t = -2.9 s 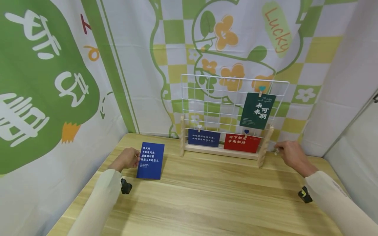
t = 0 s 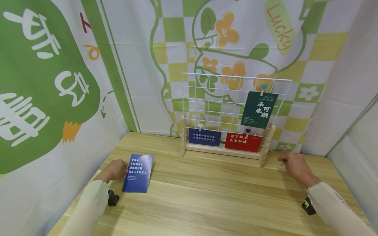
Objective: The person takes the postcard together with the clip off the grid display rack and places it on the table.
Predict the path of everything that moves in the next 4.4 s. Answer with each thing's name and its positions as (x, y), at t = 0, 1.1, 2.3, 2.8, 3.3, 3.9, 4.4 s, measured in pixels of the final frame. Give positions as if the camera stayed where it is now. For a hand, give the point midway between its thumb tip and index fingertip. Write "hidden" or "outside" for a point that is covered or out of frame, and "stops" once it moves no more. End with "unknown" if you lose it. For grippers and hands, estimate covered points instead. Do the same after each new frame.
blue portrait postcard: (138, 173) (132, 178) (127, 184) (126, 185) (125, 186) stops
white heart clip: (282, 165) (280, 169) (276, 171) stops
left hand: (123, 172) (118, 177) (112, 181) (111, 182) stops
right hand: (274, 159) (272, 163) (268, 166) stops

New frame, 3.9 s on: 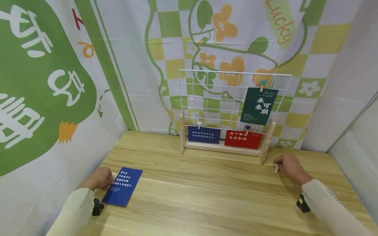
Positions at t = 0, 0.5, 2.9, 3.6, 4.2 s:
blue portrait postcard: (123, 187) (123, 186) (120, 195) stops
left hand: (108, 182) (108, 182) (104, 183) (111, 178) (116, 175)

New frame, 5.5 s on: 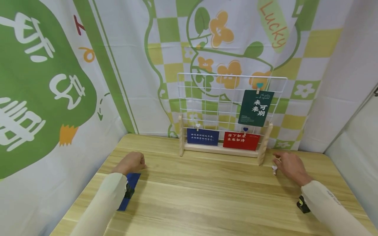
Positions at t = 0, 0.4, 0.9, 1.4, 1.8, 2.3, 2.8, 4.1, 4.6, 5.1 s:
left hand: (141, 165) (147, 162) (156, 157) (162, 154) (168, 151) (174, 149) (183, 147) (200, 139) (207, 138) (210, 136)
right hand: (266, 156) (267, 154) (268, 152) (268, 148) (267, 145) (265, 142) (265, 138) (261, 128) (263, 124) (265, 119)

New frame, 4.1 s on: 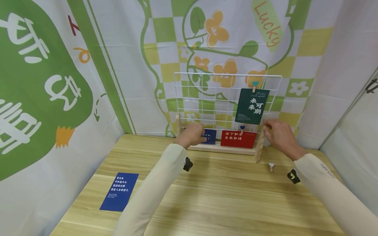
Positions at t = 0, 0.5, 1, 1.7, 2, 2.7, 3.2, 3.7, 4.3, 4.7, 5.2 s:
left hand: (198, 138) (204, 137) (208, 135) (212, 132) (213, 131) (219, 128) (223, 125) (227, 121) (229, 117) (230, 115) (232, 114)
right hand: (257, 127) (259, 122) (261, 117) (263, 111) (263, 109) (263, 101) (262, 95) (260, 89) (251, 85) (249, 83) (247, 84)

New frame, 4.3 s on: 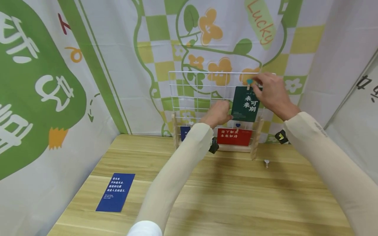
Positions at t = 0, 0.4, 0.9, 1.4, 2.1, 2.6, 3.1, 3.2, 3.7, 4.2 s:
left hand: (224, 116) (225, 114) (227, 112) (228, 109) (228, 109) (227, 109) (228, 108) stops

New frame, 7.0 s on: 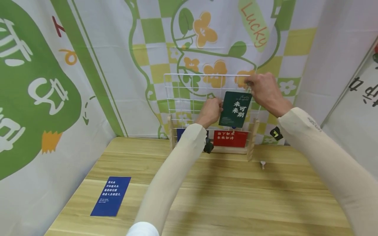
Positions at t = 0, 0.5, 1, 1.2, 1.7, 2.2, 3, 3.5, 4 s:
dark green postcard: (235, 109) (229, 110) (221, 111) (218, 113) (210, 115) (204, 118) (197, 122) (191, 126) (188, 128)
teal heart clip: (249, 87) (251, 87) (254, 88) (255, 90) (260, 93) (262, 97) (266, 104) (270, 108) (272, 110)
left hand: (214, 109) (208, 110) (201, 111) (199, 113) (190, 115) (185, 117) (179, 123) (172, 126) (170, 128)
right hand: (241, 83) (243, 85) (246, 87) (247, 88) (250, 91) (252, 95) (256, 102) (258, 106) (262, 109)

